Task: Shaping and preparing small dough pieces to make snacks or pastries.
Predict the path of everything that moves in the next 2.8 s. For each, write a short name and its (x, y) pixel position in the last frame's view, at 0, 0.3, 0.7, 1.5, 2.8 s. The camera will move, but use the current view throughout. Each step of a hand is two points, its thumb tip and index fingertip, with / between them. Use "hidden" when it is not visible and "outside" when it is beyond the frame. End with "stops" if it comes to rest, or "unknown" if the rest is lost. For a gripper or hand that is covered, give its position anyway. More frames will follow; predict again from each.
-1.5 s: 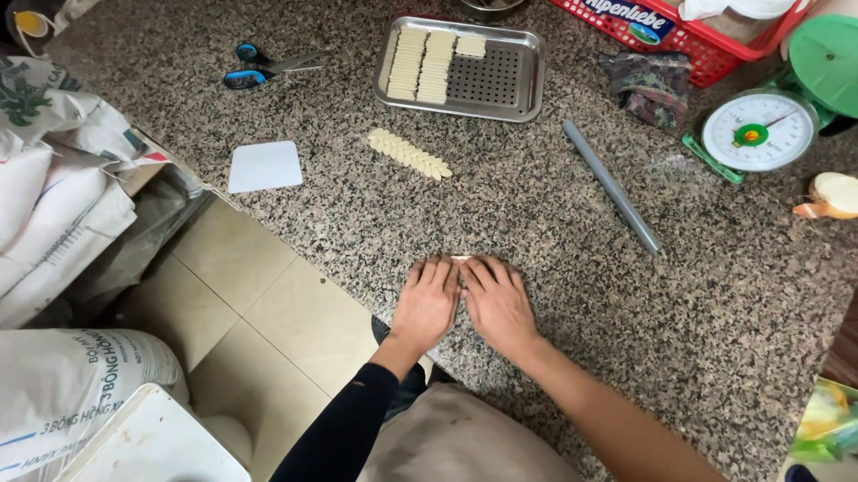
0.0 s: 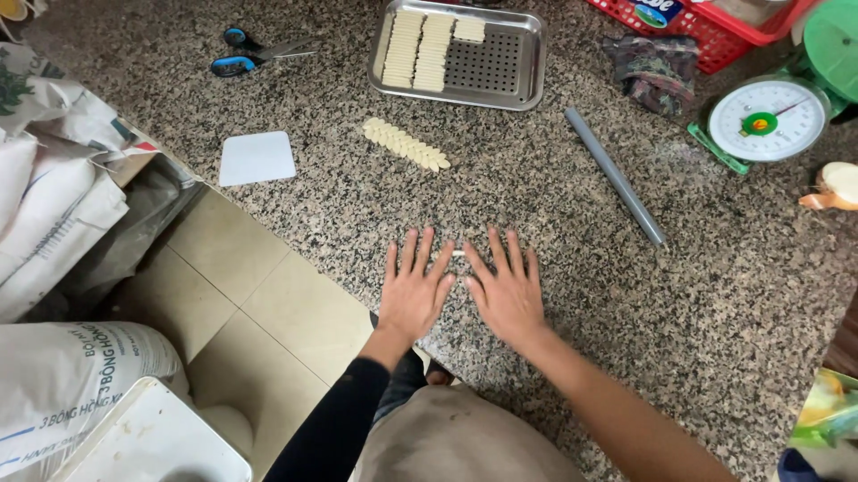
right hand: (467, 277)/(467, 242) (467, 264)/(472, 229) (470, 294)/(475, 256) (470, 260)/(473, 228) (470, 280)/(471, 245)

